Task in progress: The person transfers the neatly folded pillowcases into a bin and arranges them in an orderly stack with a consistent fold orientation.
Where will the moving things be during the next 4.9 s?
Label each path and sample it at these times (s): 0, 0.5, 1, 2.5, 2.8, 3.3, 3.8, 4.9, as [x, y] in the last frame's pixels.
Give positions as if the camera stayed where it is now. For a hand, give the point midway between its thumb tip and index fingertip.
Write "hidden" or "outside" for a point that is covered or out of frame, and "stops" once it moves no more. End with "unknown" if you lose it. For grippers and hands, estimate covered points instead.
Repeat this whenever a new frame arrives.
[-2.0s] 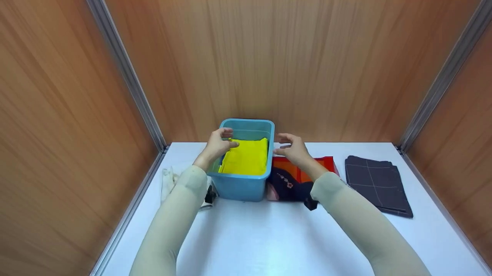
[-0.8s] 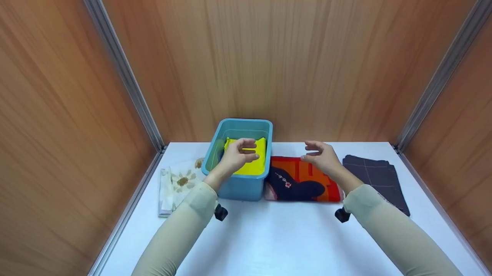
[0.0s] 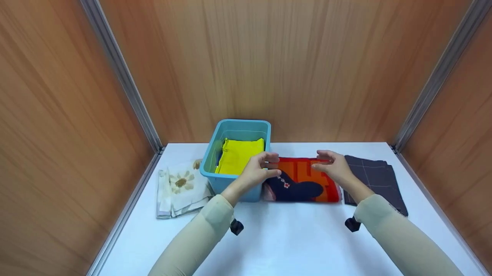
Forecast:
left hand: [277, 163] [287, 177] [285, 188] [270, 201] [270, 201] [271, 202] [269, 197] [274, 191]
right hand: [311, 158] [315, 164] [318, 171] [329, 187] [330, 191] [334, 192] [338, 195] [329, 193]

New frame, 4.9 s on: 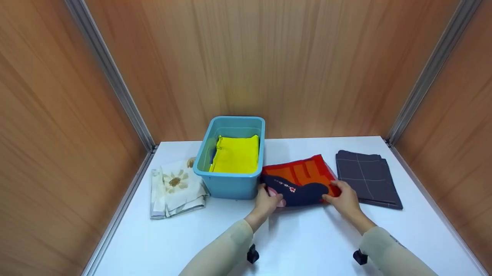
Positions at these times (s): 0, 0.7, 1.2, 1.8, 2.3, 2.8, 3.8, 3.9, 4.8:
red and navy patterned pillowcase: [300, 182] [303, 182] [304, 181] [300, 182] [312, 184] [319, 187] [312, 181] [311, 181] [306, 183]
left hand: [269, 188] [274, 186] [274, 187] [269, 191] [270, 186] [277, 187] [284, 182] stops
right hand: [324, 189] [297, 197] [301, 190] [310, 179] [319, 177] [326, 172] [323, 160] [321, 160] [318, 164]

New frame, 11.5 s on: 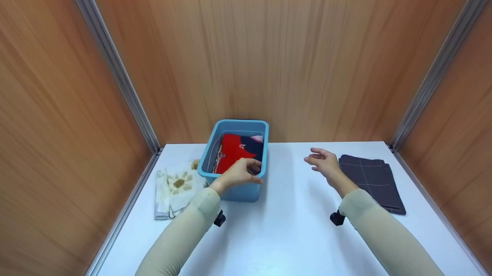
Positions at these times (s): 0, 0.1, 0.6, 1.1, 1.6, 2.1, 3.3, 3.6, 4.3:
dark gray checked pillowcase: [371, 183] [371, 183] [371, 183] [371, 183] [371, 183] [371, 183] [359, 183] [344, 183] [306, 189]
right hand: [304, 154] [307, 156] [318, 166] [331, 173] [339, 182] [346, 192] [338, 197] [326, 200] [300, 216]

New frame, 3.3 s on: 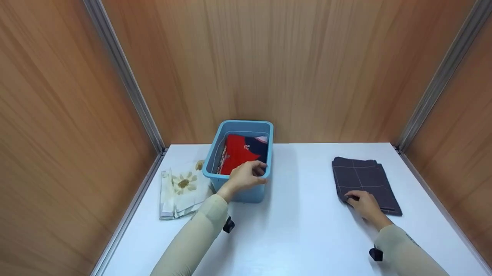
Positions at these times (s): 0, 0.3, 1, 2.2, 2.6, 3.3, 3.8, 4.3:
dark gray checked pillowcase: [365, 185] [350, 184] [311, 190] [308, 192] [308, 192] [308, 190] [309, 194] [312, 202]
left hand: [264, 174] [264, 174] [264, 174] [264, 174] [265, 174] [264, 174] [268, 172] [288, 200]
right hand: [343, 198] [331, 202] [305, 217] [287, 209] [290, 207] [298, 202] [304, 206] [313, 211]

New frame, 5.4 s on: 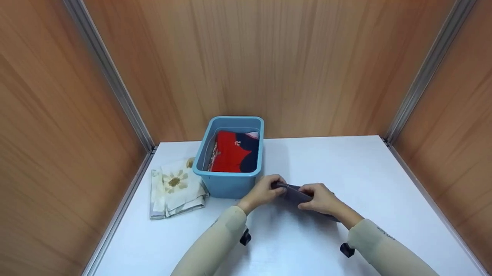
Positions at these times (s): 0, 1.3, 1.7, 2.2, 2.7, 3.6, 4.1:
dark gray checked pillowcase: [301, 197] [319, 187] [315, 179] [312, 162] [311, 176] [303, 171] [293, 164]
left hand: [283, 188] [277, 193] [285, 189] [289, 177] [284, 171] [277, 166] [263, 152]
right hand: [293, 202] [322, 178] [323, 170] [324, 151] [322, 150] [320, 159] [315, 153]

